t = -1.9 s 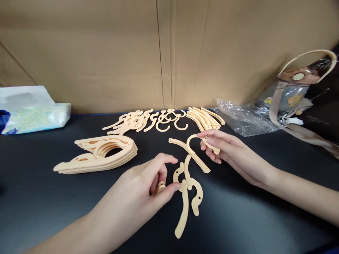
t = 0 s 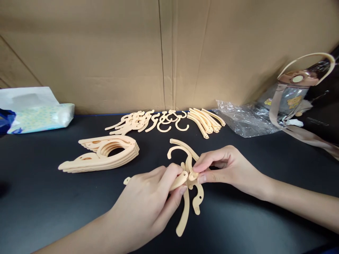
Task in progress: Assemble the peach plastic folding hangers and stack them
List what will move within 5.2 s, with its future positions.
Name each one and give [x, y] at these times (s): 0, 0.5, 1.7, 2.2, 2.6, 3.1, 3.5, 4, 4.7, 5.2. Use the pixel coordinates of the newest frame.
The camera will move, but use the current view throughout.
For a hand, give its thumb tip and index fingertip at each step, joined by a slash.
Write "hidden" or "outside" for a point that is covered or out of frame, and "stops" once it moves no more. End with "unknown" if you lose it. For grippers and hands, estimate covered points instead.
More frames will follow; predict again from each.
peach plastic hanger hook: [186, 152] [187, 154] [187, 159] [194, 155] [193, 151] [176, 145] [175, 139] [173, 139] [174, 140] [176, 143]
peach plastic hanger arm: [168, 186] [169, 187] [158, 188] [156, 189] [167, 191] [158, 196] [149, 190] [147, 189] [145, 192] [145, 196]
peach plastic hanger arm: [191, 151] [191, 151] [191, 151] [191, 151] [191, 151] [191, 151] [197, 152] [204, 155] [200, 169] [197, 173]
left hand: [178, 185]/[182, 187] [180, 184]/[182, 187] [180, 192]/[181, 202] [176, 193]/[183, 200] [183, 183]/[185, 182] [189, 172]/[178, 183] [178, 161]/[179, 160] [174, 158]/[177, 162] [175, 163]/[178, 162] [176, 163]/[182, 164]
right hand: [196, 183]/[193, 173] [194, 183]/[188, 170] [193, 193]/[192, 190] [195, 186]/[196, 193] [196, 184]/[193, 188] [197, 169]/[193, 164] [201, 154]/[197, 153] [200, 156]/[200, 153] [195, 174]/[202, 175] [195, 178]/[204, 179]

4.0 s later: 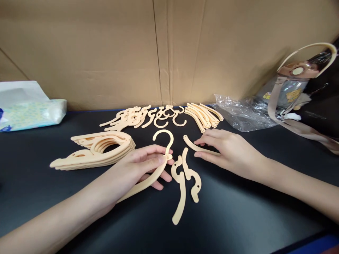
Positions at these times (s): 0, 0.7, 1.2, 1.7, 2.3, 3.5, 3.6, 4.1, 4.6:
peach plastic hanger hook: [169, 135] [170, 136] [173, 138] [177, 144] [174, 141] [195, 126] [196, 126] [196, 130] [196, 133]
peach plastic hanger arm: [143, 185] [141, 187] [141, 192] [141, 196] [144, 194] [169, 158] [170, 156] [171, 158] [174, 170]
peach plastic hanger arm: [201, 150] [197, 164] [194, 168] [191, 172] [191, 174] [210, 151] [210, 151] [209, 154] [208, 154]
notched peach hanger end piece: [182, 188] [182, 188] [182, 188] [182, 188] [182, 188] [182, 188] [182, 188] [182, 188] [185, 202]
left hand: [171, 154]/[174, 158] [172, 159]/[175, 158] [172, 159]/[179, 160] [175, 168]/[182, 166] [177, 169]/[179, 175] [168, 160]/[173, 157] [166, 160]/[171, 156] [161, 161]/[168, 162] [190, 217]/[189, 195]
right hand: [198, 151]/[197, 148] [192, 169]/[200, 170] [192, 173]/[202, 174] [191, 178]/[195, 176] [191, 180]/[196, 177] [207, 151]/[218, 154] [207, 151]/[218, 154] [205, 154]/[217, 157] [205, 153]/[217, 155]

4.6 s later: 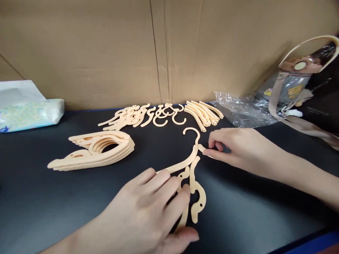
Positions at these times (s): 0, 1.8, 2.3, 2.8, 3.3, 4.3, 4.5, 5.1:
peach plastic hanger arm: [174, 169] [168, 170] [168, 170] [168, 170] [171, 169] [170, 172] stops
peach plastic hanger arm: [208, 152] [226, 156] [226, 156] [226, 156] [235, 159] [229, 158] [227, 157] [225, 155]
notched peach hanger end piece: [185, 201] [157, 200] [164, 202] [150, 193] [139, 179] [140, 182] [142, 182] [141, 189]
left hand: [190, 217]/[188, 194] [151, 185]/[153, 191] [161, 200]/[154, 220] [148, 190]/[142, 208] [153, 183]/[135, 190] [157, 182]/[141, 193] [156, 184]/[141, 194] [153, 182]/[146, 191]
right hand: [205, 152]/[217, 153] [173, 185]/[176, 182] [169, 215]/[174, 202] [172, 179]/[189, 189] [180, 166]/[177, 167] [177, 173]/[177, 173] [177, 173]/[176, 174] [177, 176]/[175, 176]

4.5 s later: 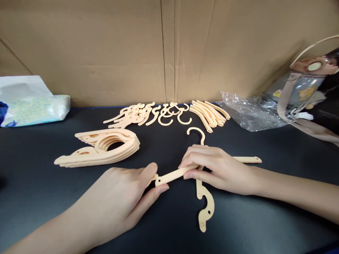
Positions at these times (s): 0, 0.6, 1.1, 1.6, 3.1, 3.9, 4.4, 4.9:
peach plastic hanger hook: [200, 131] [199, 134] [203, 138] [201, 142] [200, 140] [185, 151] [184, 160] [178, 168]
peach plastic hanger arm: [177, 174] [176, 175] [182, 180] [183, 182] [175, 182] [168, 162] [166, 153] [172, 146]
peach plastic hanger arm: [239, 159] [237, 157] [240, 153] [232, 149] [218, 160] [200, 176] [193, 192] [184, 185]
notched peach hanger end piece: [148, 181] [147, 188] [142, 169] [148, 167] [160, 176] [168, 144] [174, 148] [178, 150]
notched peach hanger end piece: [203, 190] [203, 190] [203, 190] [203, 190] [203, 190] [203, 190] [220, 220] [234, 165]
left hand: [162, 184]/[147, 194] [160, 182]/[152, 191] [156, 185]/[174, 183] [160, 182]/[171, 179] [160, 183]/[174, 170] [171, 183]/[182, 160] [171, 184]/[173, 172] [164, 163]/[177, 164]
right hand: [185, 174]/[183, 175] [184, 177]/[182, 177] [193, 180]/[191, 181] [195, 183]/[196, 184] [206, 168]/[205, 159] [203, 178]/[188, 178] outside/[223, 227] [230, 165]/[239, 170]

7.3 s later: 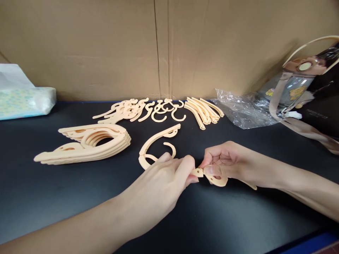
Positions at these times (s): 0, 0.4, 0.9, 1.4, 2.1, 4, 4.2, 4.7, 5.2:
peach plastic hanger hook: [171, 146] [172, 147] [172, 148] [173, 147] [170, 145] [178, 142] [184, 153] [178, 149] [185, 173]
peach plastic hanger arm: [156, 137] [156, 138] [156, 137] [157, 136] [153, 136] [155, 136] [162, 132] [168, 133] [172, 148]
peach plastic hanger arm: [193, 172] [194, 174] [195, 174] [194, 175] [189, 168] [196, 176] [194, 186] [195, 193] [191, 201]
notched peach hanger end piece: [168, 135] [169, 135] [169, 136] [171, 136] [165, 132] [164, 131] [167, 134] [172, 134] [177, 151]
notched peach hanger end piece: [225, 179] [227, 181] [227, 183] [229, 185] [225, 171] [233, 169] [228, 170] [216, 171] hidden
left hand: [190, 173]/[188, 185] [191, 173]/[188, 187] [188, 174]/[188, 188] [193, 175]/[188, 186] [190, 169]/[189, 175] [192, 166]/[193, 163] [187, 162]/[182, 134] [176, 154]/[182, 135] [177, 144]/[178, 131]
right hand: [201, 174]/[208, 179] [201, 176]/[210, 182] [203, 176]/[209, 185] [199, 176]/[207, 186] [203, 170]/[199, 168] [219, 183]/[221, 181] [222, 187]/[226, 195] [208, 191]/[214, 165] [220, 185]/[203, 199]

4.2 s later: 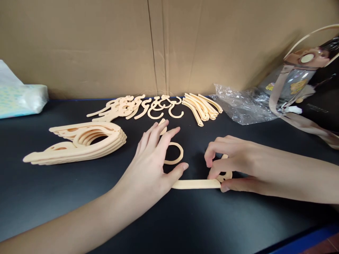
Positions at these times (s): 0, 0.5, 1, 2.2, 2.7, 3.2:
peach plastic hanger hook: [181, 150] [175, 146] [181, 171] [195, 169] [181, 160] [182, 167]
peach plastic hanger arm: [158, 130] [164, 130] [168, 145] [204, 157] [191, 147] [191, 153]
peach plastic hanger arm: [191, 184] [192, 191] [188, 199] [198, 191] [177, 182] [178, 194]
notched peach hanger end piece: [163, 131] [168, 131] [173, 149] [186, 162] [176, 155] [175, 163]
notched peach hanger end piece: [226, 167] [213, 168] hidden [189, 180] [174, 173] [175, 182]
left hand: [184, 160]/[179, 131] [172, 152]/[179, 132] [173, 142]/[175, 128] [185, 196]/[192, 139] [167, 177]/[182, 150] [175, 189]/[190, 159]
right hand: [220, 185]/[224, 192] [205, 189]/[211, 162] [217, 183]/[200, 197] [202, 169]/[188, 157] [191, 190]/[184, 172] [181, 189]/[185, 187]

